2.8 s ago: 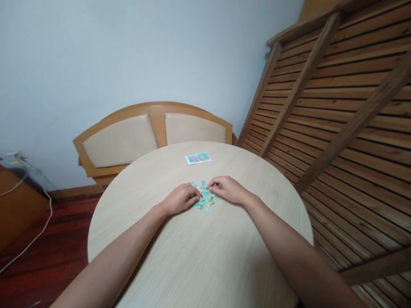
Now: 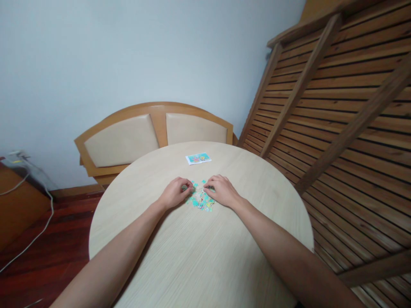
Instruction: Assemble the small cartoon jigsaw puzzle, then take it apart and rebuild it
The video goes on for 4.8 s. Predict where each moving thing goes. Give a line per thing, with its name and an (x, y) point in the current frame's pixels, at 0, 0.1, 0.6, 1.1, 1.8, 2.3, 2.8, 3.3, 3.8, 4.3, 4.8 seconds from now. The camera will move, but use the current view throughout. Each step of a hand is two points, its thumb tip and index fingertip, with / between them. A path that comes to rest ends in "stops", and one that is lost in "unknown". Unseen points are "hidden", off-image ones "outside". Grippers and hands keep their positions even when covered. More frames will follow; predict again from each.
left hand: (192, 188)/(193, 190) (188, 185)/(189, 186) (178, 186)/(178, 187) (195, 194)/(197, 191) (192, 191)/(193, 193) (191, 192)/(193, 194) (186, 192)/(187, 195) (192, 200)/(195, 197) (192, 192)/(193, 194) (199, 195)/(199, 197) (200, 198)/(203, 197)
right hand: (205, 189)/(205, 189) (204, 192)/(203, 190) (202, 196)/(203, 196) (204, 195)/(203, 194) (202, 196)/(199, 193) (202, 195)/(199, 191) (200, 201)/(197, 199) (210, 188)/(212, 188) (222, 185)/(224, 187) stops

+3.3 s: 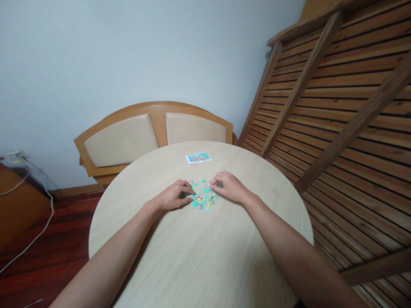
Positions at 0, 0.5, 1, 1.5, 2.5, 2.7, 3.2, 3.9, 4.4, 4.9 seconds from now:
pile of small colorful jigsaw pieces: (203, 197) (205, 195) (207, 195) (208, 194) (203, 194) (198, 195) (195, 193) (206, 197) stops
left hand: (192, 199)/(196, 196) (192, 191)/(194, 193) (199, 195)/(199, 196) (201, 197)/(203, 197) (198, 203)/(199, 186) (196, 197)/(196, 183) (190, 192)/(187, 179) (207, 201)/(206, 182) (209, 197)/(207, 182) (207, 198)/(208, 189)
right hand: (210, 187)/(212, 188) (223, 184)/(225, 186) (225, 186)/(225, 187) (225, 185)/(225, 185) (205, 197)/(208, 179) (198, 205)/(199, 184) (206, 190)/(208, 180) (214, 177)/(209, 170) (209, 186)/(212, 176) (210, 186)/(211, 177)

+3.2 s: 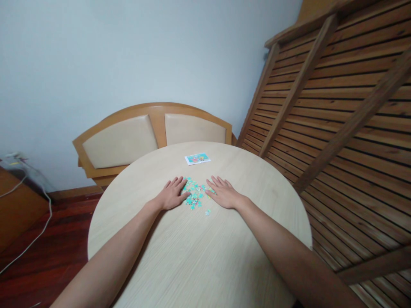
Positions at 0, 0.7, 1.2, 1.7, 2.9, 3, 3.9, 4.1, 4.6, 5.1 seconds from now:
pile of small colorful jigsaw pieces: (195, 194) (206, 198) (206, 197) (207, 198) (201, 186) (201, 186) (202, 182) stops
left hand: (190, 193)/(186, 180) (207, 202)/(205, 184) (208, 198)/(206, 184) (206, 199)/(208, 190) (201, 195)/(194, 181) (203, 193)/(196, 180) (202, 175)/(202, 173) (198, 170)/(201, 173) (191, 170)/(194, 174) (189, 186)/(187, 175)
right hand: (205, 191)/(207, 181) (213, 178)/(208, 171) (208, 187)/(211, 177) (209, 187)/(210, 178) (205, 187)/(212, 175) (205, 185)/(209, 176) (194, 194)/(200, 172) (193, 189)/(198, 170) (206, 172)/(206, 168) (215, 183)/(210, 180)

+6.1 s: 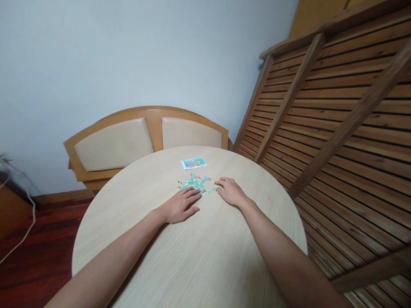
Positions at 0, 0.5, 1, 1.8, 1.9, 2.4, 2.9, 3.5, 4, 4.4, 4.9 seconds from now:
yellow-green jigsaw piece: hidden hidden hidden (221, 192) (221, 192) (211, 201) (206, 205) stops
left hand: (198, 209)/(203, 197) (198, 211)/(203, 197) (207, 216)/(213, 200) (203, 217)/(209, 215) (202, 217)/(207, 215) (197, 210)/(202, 211) (197, 210)/(201, 213) (196, 215)/(202, 213) (197, 215)/(202, 213) (195, 214)/(202, 209) (197, 216)/(205, 209)
right hand: (218, 188)/(215, 183) (212, 191)/(207, 188) (216, 192)/(211, 189) (223, 195)/(220, 194) (223, 195)/(219, 194) (216, 202)/(207, 200) (208, 207)/(206, 205) (209, 208)/(205, 204) (208, 208)/(204, 205) (226, 192)/(225, 193) (223, 199)/(216, 199)

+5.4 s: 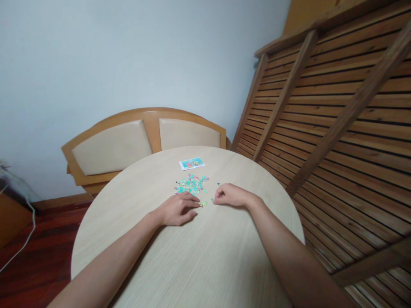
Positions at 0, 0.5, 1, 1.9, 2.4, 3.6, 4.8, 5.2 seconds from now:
right hand: (215, 203)/(218, 205) (219, 202)/(209, 200) (216, 204)/(211, 202) (215, 207)/(211, 205) (216, 206)/(212, 206) (210, 209)/(208, 202) stops

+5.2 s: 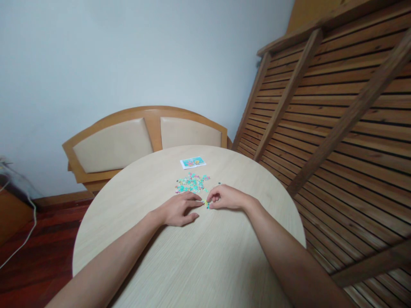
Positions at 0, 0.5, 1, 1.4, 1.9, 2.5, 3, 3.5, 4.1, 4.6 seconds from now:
teal jigsaw piece: hidden hidden hidden hidden hidden hidden hidden (191, 193) (197, 195) (199, 200)
left hand: (197, 217)/(206, 206) (197, 217)/(206, 207) (197, 215)/(205, 207) (185, 195)/(188, 194) (181, 193)/(183, 187) (181, 193)/(184, 189) (184, 194)/(188, 189) (188, 195)/(191, 192) (194, 197)/(196, 196) (195, 199)/(197, 200)
right hand: (211, 208)/(207, 204) (212, 207)/(208, 206) (213, 193)/(208, 190) (212, 193)/(209, 191) (205, 190)/(201, 178) (211, 186)/(209, 179) (211, 186)/(209, 179) (213, 180)/(209, 176) (199, 198)/(195, 180) (207, 200)/(199, 188)

